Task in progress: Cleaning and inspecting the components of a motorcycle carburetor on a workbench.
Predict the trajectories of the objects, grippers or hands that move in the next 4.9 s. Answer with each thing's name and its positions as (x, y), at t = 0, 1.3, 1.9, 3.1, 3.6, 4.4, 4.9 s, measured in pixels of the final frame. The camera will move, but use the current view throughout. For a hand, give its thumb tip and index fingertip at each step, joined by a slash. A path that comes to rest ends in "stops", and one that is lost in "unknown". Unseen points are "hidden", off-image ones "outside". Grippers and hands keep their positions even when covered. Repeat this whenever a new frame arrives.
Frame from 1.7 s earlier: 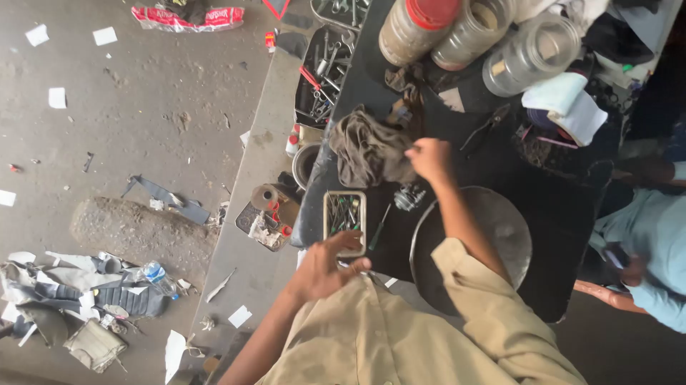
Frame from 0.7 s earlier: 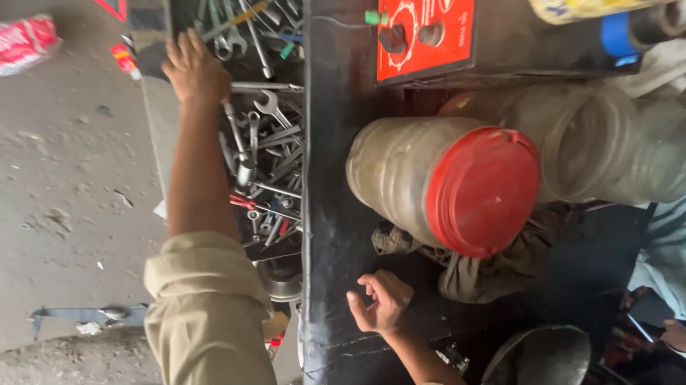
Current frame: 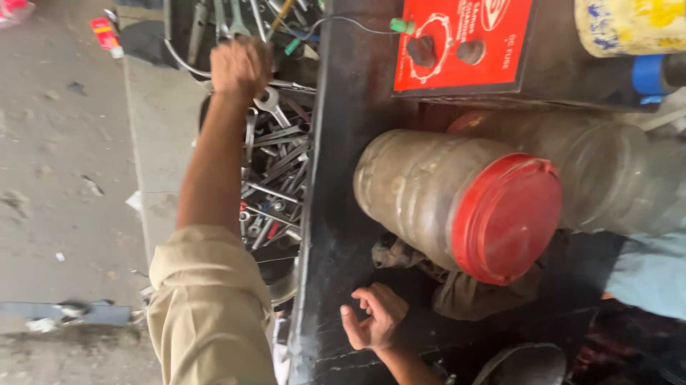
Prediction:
T-handle socket wrench with yellow sleeve: (282, 15) outside outside outside outside outside outside
small beige plastic tray of tools: (294, 274) (294, 274) (305, 274) (315, 273) (322, 296) (335, 345) (350, 361)
left hand: (266, 50)/(254, 60) outside (370, 366)/(352, 353) (338, 330)/(334, 315) unknown
right hand: (344, 302)/(354, 295) outside outside outside outside outside outside

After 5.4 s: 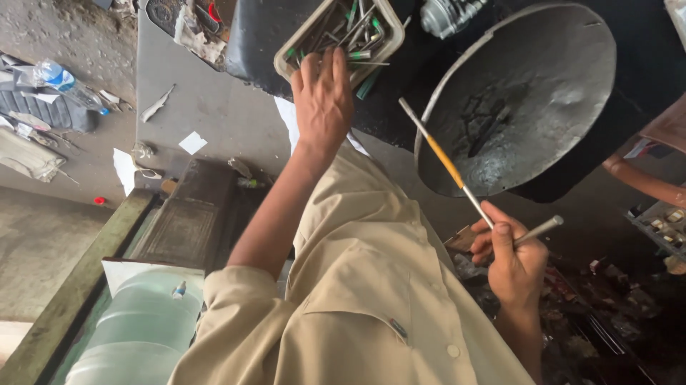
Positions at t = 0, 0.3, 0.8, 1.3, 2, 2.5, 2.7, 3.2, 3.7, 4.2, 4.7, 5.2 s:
T-handle socket wrench with yellow sleeve: (446, 161) (451, 159) (437, 169) (438, 179) (468, 201) (475, 203) (472, 201) (487, 146) outside outside (666, 6) (541, 219)
small beige plastic tray of tools: (341, 37) (346, 29) (352, 37) (323, 37) (345, 56) stops
small dark screwdriver bit: hidden hidden hidden hidden (429, 77) (514, 106) (508, 104) outside hidden hidden hidden (547, 198)
left hand: (344, 79)/(337, 46) (351, 71)/(334, 29) (366, 1)/(363, 5) outside (423, 63)/(427, 55) (517, 88)/(518, 88) (512, 89)/(513, 88) (523, 32)/(526, 22) outside outside (656, 76)/outside (659, 250)/(670, 258)
right hand: (501, 220)/(486, 203) (499, 223)/(486, 206) (478, 225)/(469, 206) (484, 242)/(469, 223) (496, 267)/(487, 247) (490, 272)/(487, 254) (487, 268)/(484, 251) (475, 210)/(476, 190) (453, 172)/(476, 144) (453, 167)/(469, 141) (474, 137)/(459, 108) (499, 199)/(496, 187)

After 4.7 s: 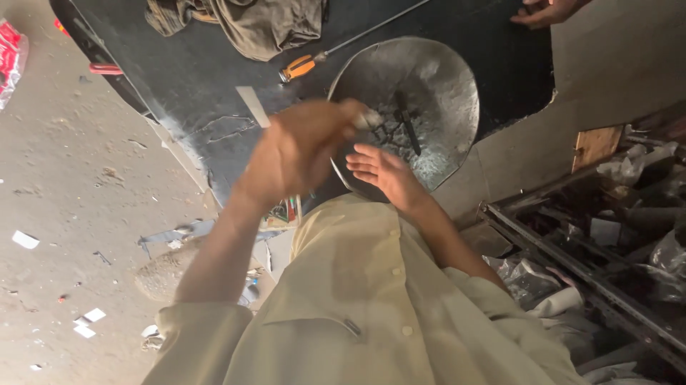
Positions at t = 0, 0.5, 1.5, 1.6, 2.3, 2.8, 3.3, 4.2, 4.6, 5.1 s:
T-handle socket wrench with yellow sleeve: (295, 134) (424, 186) (461, 194) (448, 193) (460, 207) (466, 211) (475, 221) (485, 243) (482, 238) (467, 234)
grey metal carburetor: (305, 127) (305, 127) (326, 120) (341, 114) (390, 126) (398, 131) (406, 134) (403, 148) (401, 145) (398, 146)
small dark screwdriver bit: hidden (412, 175) (386, 123) (368, 125) (387, 138) hidden hidden hidden hidden hidden
left hand: (337, 131)/(354, 109) (422, 189)/(440, 182) (356, 131)/(323, 110) (372, 128)/(337, 107) (421, 146)/(381, 113) (430, 151)/(389, 118) (436, 150)/(398, 122) (432, 162)/(394, 139) (426, 162)/(390, 136) (389, 145)/(384, 136)
right hand: (378, 159)/(360, 150) (432, 172)/(417, 172) (506, 227)/(490, 214) (497, 228)/(483, 215) (514, 258)/(504, 239) (523, 263)/(511, 244) (536, 276)/(512, 255) (534, 292)/(532, 281) (524, 287)/(525, 275) (509, 288)/(513, 268)

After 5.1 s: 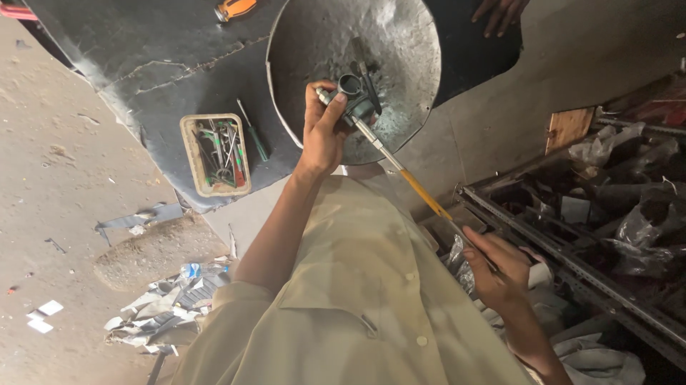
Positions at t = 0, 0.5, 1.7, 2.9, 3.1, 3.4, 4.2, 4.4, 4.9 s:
T-handle socket wrench with yellow sleeve: (424, 195) (434, 186) (393, 177) (393, 178) (399, 175) (389, 175) (395, 178) (392, 174) (368, 185)
grey metal carburetor: (350, 99) (347, 98) (296, 77) (300, 80) (306, 79) (299, 78) (296, 82) (297, 80) (277, 66)
left hand: (341, 97)/(336, 89) (338, 94)/(333, 88) (267, 63)/(284, 49) (279, 72)/(279, 48) (293, 75)/(282, 44) (281, 73)/(277, 45) (275, 77)/(277, 55) (276, 73)/(278, 48) (254, 73)/(245, 36)
right hand: (466, 248)/(470, 228) (488, 236)/(480, 225) (440, 237)/(436, 221) (445, 242)/(441, 224) (459, 242)/(440, 221) (442, 246)/(434, 223) (449, 250)/(428, 220) (443, 250)/(441, 218) (427, 262)/(393, 240)

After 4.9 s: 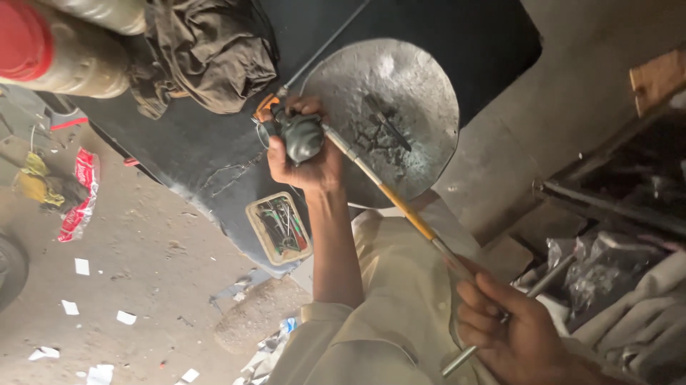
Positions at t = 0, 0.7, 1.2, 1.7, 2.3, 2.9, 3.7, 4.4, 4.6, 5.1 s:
T-handle socket wrench with yellow sleeve: (407, 213) (422, 236) (428, 228) (429, 228) (417, 228) (432, 180) (406, 129) hidden hidden hidden
grey metal carburetor: (297, 133) (304, 158) (311, 154) (311, 152) (312, 154) (287, 140) (305, 193) (360, 194) (362, 214) (341, 239)
small dark screwdriver bit: hidden hidden hidden hidden hidden (330, 115) (312, 117) hidden hidden hidden
left hand: (279, 146)/(265, 117) (294, 169)/(273, 149) (301, 166)/(283, 147) (302, 164)/(285, 147) (299, 156)/(287, 141) (280, 138)/(260, 128) (325, 210)/(285, 152) (372, 205)/(358, 165) (366, 223)/(357, 191) (347, 257)/(340, 220)
right hand: (488, 279)/(447, 262) (503, 313)/(483, 281) (501, 302)/(481, 271) (495, 307)/(484, 282) (477, 309)/(464, 265) (520, 237)/(495, 213) (459, 128)/(437, 127) (346, 157)/(327, 128) (299, 218)/(292, 207) (288, 225)/(273, 217)

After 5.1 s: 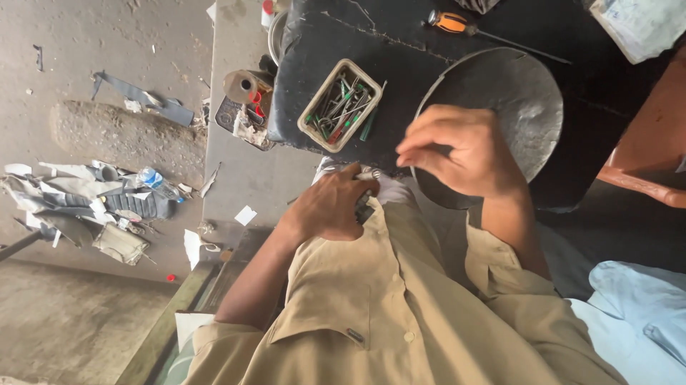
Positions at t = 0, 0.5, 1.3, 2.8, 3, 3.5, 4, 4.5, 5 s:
T-handle socket wrench with yellow sleeve: hidden hidden hidden (395, 117) (385, 113) (391, 115) (390, 108) (408, 98) (408, 98)
small beige plastic tray of tools: (340, 105) (340, 105) (340, 105) (340, 105) (359, 112) (358, 71) (355, 69) (363, 79) (363, 79)
grey metal carburetor: (363, 207) (351, 205) (315, 200) (321, 139) (318, 137) (319, 92) (317, 91) (339, 138) (410, 166)
long orange-handled screwdriver: (451, 22) (451, 22) (451, 22) (451, 22) (451, 22) (451, 22) (451, 22) (451, 22) (517, 44)
left hand: (354, 225)/(377, 194) (338, 223)/(359, 195) (319, 224)/(326, 186) (326, 156)/(322, 124) (328, 155)/(318, 122) (328, 114)/(319, 82) (327, 116)/(318, 81) (351, 147)/(341, 105) (404, 132)/(440, 135)
right hand: (392, 167)/(395, 149) (378, 167)/(379, 158) (402, 69)/(402, 62) (378, 136)/(386, 134) (372, 132)/(384, 122) (371, 132)/(381, 125) (371, 123)/(382, 122) (440, 78)/(446, 75) (523, 44)/(533, 39)

